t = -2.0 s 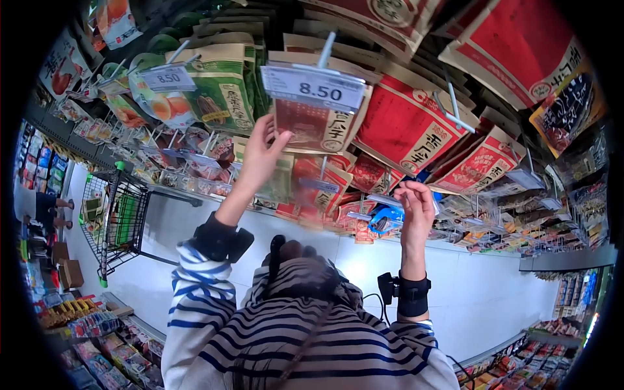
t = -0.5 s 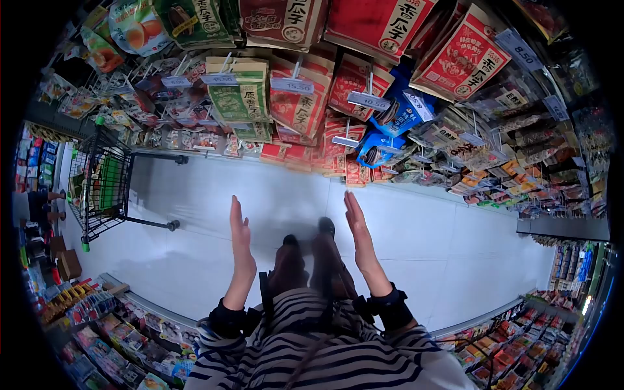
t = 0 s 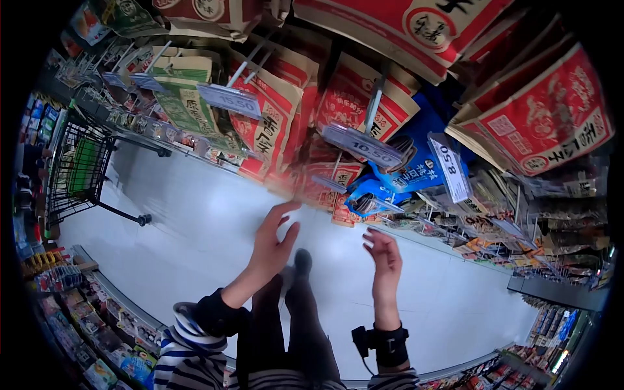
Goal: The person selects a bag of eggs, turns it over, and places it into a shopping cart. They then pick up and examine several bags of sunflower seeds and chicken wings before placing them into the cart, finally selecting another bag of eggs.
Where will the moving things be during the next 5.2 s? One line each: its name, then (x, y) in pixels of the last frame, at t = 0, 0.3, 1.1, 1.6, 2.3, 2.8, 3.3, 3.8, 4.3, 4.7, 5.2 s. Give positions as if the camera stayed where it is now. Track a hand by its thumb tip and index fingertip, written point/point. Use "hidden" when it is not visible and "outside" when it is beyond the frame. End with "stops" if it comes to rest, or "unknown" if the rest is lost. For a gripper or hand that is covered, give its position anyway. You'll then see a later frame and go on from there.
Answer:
red and tan sunflower seed bag: (363, 105) (362, 108) (356, 130) (362, 134) (361, 136) (357, 137) (359, 137) (360, 135) (367, 135) (364, 135) (368, 128)
left hand: (295, 225)/(299, 205) (342, 148)/(324, 113) (340, 135)/(318, 109) (333, 140)/(319, 125) (329, 135)/(322, 126) (328, 135)/(323, 125) (330, 138)/(322, 127) (328, 137)/(326, 126) (330, 139)/(323, 128) (330, 133)/(324, 120) (337, 120)/(327, 108)
right hand: (379, 244)/(374, 234) (392, 149)/(413, 132) (414, 138)/(403, 128) (416, 114)/(410, 98) (414, 110)/(407, 104) (431, 90)/(411, 73) (427, 88)/(412, 76) (420, 87)/(407, 77) (425, 87)/(410, 76) (433, 110)/(419, 91) (432, 115)/(413, 92)

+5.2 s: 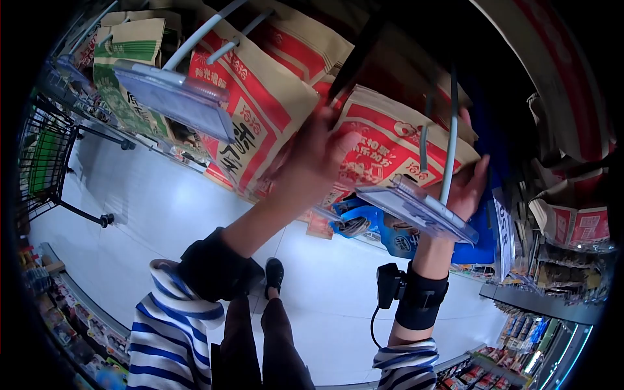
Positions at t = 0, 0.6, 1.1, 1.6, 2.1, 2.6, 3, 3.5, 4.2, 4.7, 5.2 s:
red and tan sunflower seed bag: (392, 154) (383, 150) (363, 159) (363, 159) (363, 159) (363, 159) (363, 159) (363, 159) (363, 159) hidden hidden
left hand: (357, 142)/(337, 117) (336, 166)/(319, 131) (267, 274)/(251, 245) (200, 323)/(188, 304) (166, 364)/(156, 347) (148, 375)/(139, 360) outside/(101, 379) unknown
right hand: (490, 158)/(464, 117) (427, 216)/(423, 181) (391, 294)/(385, 266) (329, 337)/(316, 317) (236, 375)/(228, 360) (226, 385)/(217, 372) outside (162, 376)/(153, 361) (59, 263)/(62, 259) (75, 202)/(78, 200) (75, 198)/(79, 198)

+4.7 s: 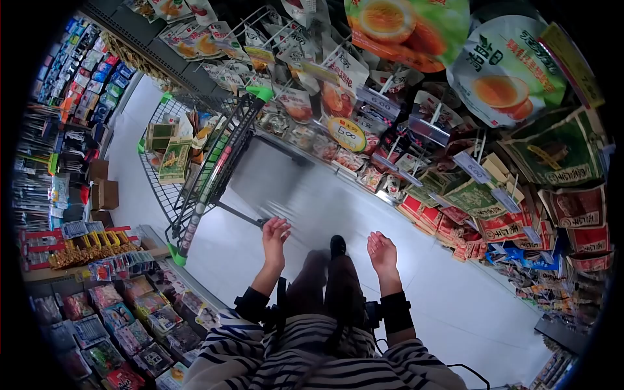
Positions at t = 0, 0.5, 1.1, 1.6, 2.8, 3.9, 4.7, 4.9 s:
small white egg snack packet: hidden hidden (301, 136) (301, 136) (305, 144) (268, 219) (116, 290) (105, 285)
left hand: (279, 224)/(277, 218) (280, 209)/(278, 205) (295, 185)/(295, 184) (297, 156)/(296, 152) (299, 153)/(298, 153) (251, 245)/(249, 243) (121, 304)/(122, 302) (111, 298)/(112, 297)
right hand: (382, 236)/(377, 233) (351, 227)/(348, 225) (331, 208)/(329, 207) (343, 201)/(341, 200) (339, 205)/(337, 203) (291, 252)/(289, 254) (131, 301)/(135, 302) (118, 296)/(123, 298)

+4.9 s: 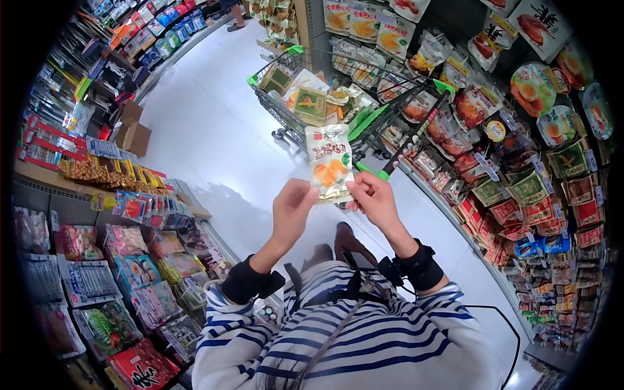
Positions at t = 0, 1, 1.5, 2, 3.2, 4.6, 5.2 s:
small white egg snack packet: (330, 163) (277, 73) (272, 61) (278, 77) hidden hidden hidden
white roasted chicken wing bag: (307, 83) (307, 83) (307, 83) (307, 83) (311, 84) (314, 64) (314, 74)
left hand: (315, 191)/(312, 191) (267, 79)/(266, 81) (264, 65)/(263, 66) (277, 75)/(276, 76) (306, 64)/(310, 65) (298, 41)/(303, 39) (301, 57)/(302, 58)
right hand: (349, 185)/(350, 192) (356, 105)/(352, 107) (324, 88)/(320, 91) (322, 84)/(319, 87) (335, 91)/(331, 93) (322, 66)/(325, 66) (323, 73)/(324, 75)

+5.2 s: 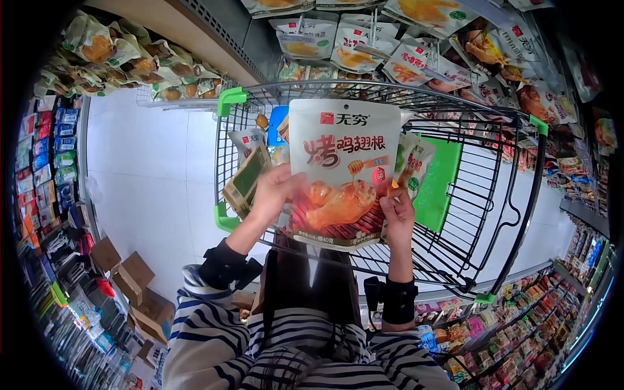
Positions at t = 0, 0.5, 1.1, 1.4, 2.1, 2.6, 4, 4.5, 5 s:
white roasted chicken wing bag: (341, 174) (344, 169) (339, 182) (372, 189) (441, 186) (430, 177) stops
brown and tan sunflower seed bag: (284, 129) (284, 129) (284, 129) (284, 129) (284, 129) (307, 124) (356, 159) (380, 170) (368, 165)
left hand: (303, 176)/(306, 172) (301, 176)/(305, 171) (298, 180)/(303, 172) (311, 187)/(315, 181) (268, 148)/(270, 141) (286, 117)/(277, 109) (289, 183)/(295, 169) (322, 209)/(322, 171) (333, 189)/(332, 166)
right hand: (383, 197)/(388, 201) (380, 197)/(387, 201) (372, 201)/(368, 198) (390, 219)/(384, 218) (450, 190)/(452, 187) (435, 198)/(434, 193) (385, 182)/(389, 162) (402, 181)/(416, 151) (380, 203)/(395, 178)

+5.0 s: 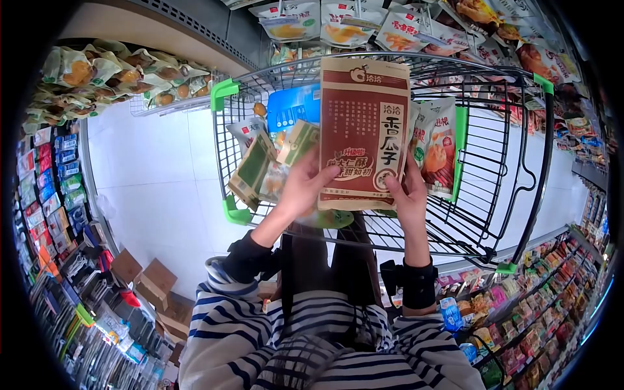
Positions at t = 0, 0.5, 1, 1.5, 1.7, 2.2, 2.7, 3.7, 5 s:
brown and tan sunflower seed bag: (364, 135) (361, 132) (364, 131) (370, 128) (370, 129) (366, 125) (405, 118) (385, 130) (381, 111)
left hand: (337, 167)/(333, 143) (323, 163)/(325, 145) (317, 156)/(327, 144) (325, 159)/(334, 143) (325, 159)/(335, 143) (324, 155)/(336, 143) (380, 184)/(388, 155) (354, 162)/(344, 131) (342, 163)/(327, 125)
right hand: (388, 176)/(401, 148) (378, 186)/(396, 149) (382, 182)/(397, 147) (381, 186)/(401, 148) (381, 186)/(400, 149) (386, 171)/(403, 144) (414, 153)/(394, 140) (415, 143)/(404, 133) (368, 202)/(387, 169)

